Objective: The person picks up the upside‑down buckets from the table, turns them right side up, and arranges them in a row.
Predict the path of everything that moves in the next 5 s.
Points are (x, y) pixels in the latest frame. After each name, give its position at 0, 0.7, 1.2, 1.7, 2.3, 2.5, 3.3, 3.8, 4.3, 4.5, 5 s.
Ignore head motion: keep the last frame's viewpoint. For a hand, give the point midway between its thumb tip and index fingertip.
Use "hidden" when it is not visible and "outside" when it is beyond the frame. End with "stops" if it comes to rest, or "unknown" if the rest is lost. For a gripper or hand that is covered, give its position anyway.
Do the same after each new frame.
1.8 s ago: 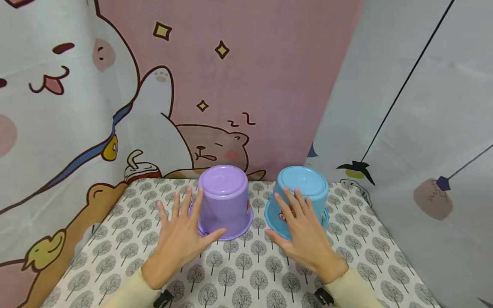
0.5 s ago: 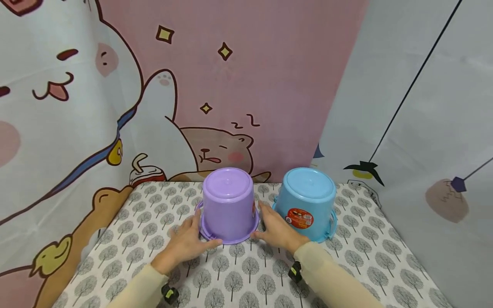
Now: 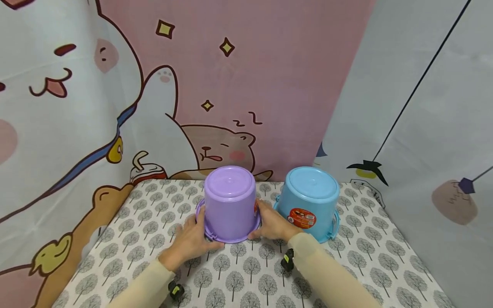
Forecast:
purple plastic bucket: (230, 204) (228, 205) (228, 201) (223, 196) (220, 185) (220, 183) (221, 178) (227, 181) (227, 185) (226, 186) (224, 189)
left hand: (218, 225) (216, 223) (214, 216) (209, 211) (204, 209) (204, 210) (201, 213) (199, 206) (196, 204) (195, 203) (192, 198)
right hand: (254, 216) (253, 216) (251, 214) (254, 214) (257, 206) (258, 204) (260, 199) (265, 194) (268, 196) (267, 197) (260, 198)

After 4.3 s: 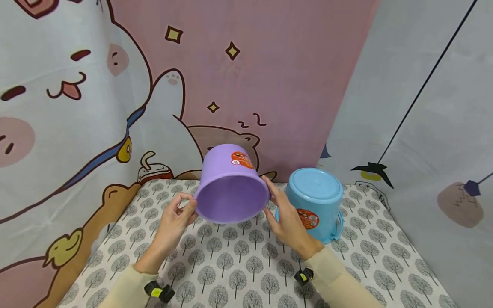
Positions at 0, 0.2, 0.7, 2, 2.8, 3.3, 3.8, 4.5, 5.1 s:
purple plastic bucket: (231, 184) (230, 185) (228, 188) (214, 178) (203, 188) stops
left hand: (201, 203) (200, 202) (197, 197) (188, 188) (177, 183) (180, 186) (180, 187) (185, 190) (216, 201)
right hand: (271, 196) (270, 197) (263, 197) (248, 183) (234, 179) (234, 181) (237, 182) (246, 189) (258, 207)

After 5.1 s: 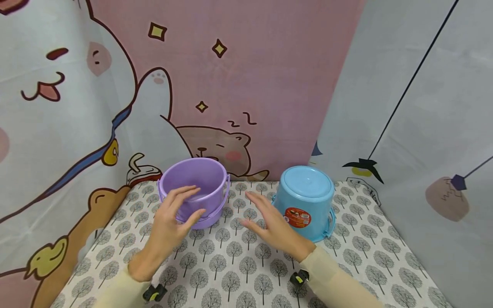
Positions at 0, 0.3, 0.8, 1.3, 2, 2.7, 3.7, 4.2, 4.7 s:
left hand: (206, 203) (227, 211) (257, 219) (267, 220) (273, 216) (281, 209) (285, 209) stops
right hand: (249, 207) (261, 216) (283, 227) (297, 232) (313, 234) (329, 232) stops

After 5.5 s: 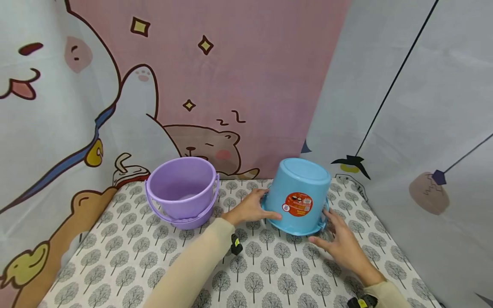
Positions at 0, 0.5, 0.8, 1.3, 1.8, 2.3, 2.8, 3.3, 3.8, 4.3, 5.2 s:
blue plastic bucket: (297, 197) (295, 195) (294, 192) (292, 188) (291, 186) (289, 184) (286, 182) (282, 179) (278, 176) (278, 176) (275, 189)
left hand: (281, 203) (279, 202) (276, 199) (272, 195) (267, 196) (261, 199) (258, 200) (252, 201) (247, 198) stops
right hand: (322, 224) (321, 221) (321, 219) (321, 224) (322, 226) (322, 224) (321, 222) (320, 218) (317, 214) (319, 211) (315, 211)

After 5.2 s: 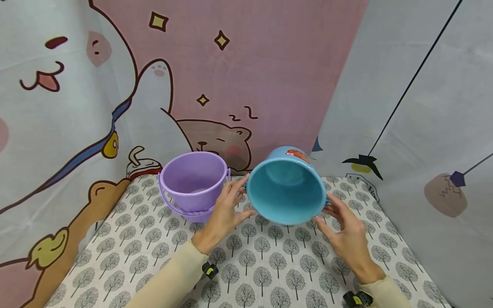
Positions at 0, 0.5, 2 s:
right hand: (326, 209) (321, 209) (319, 195)

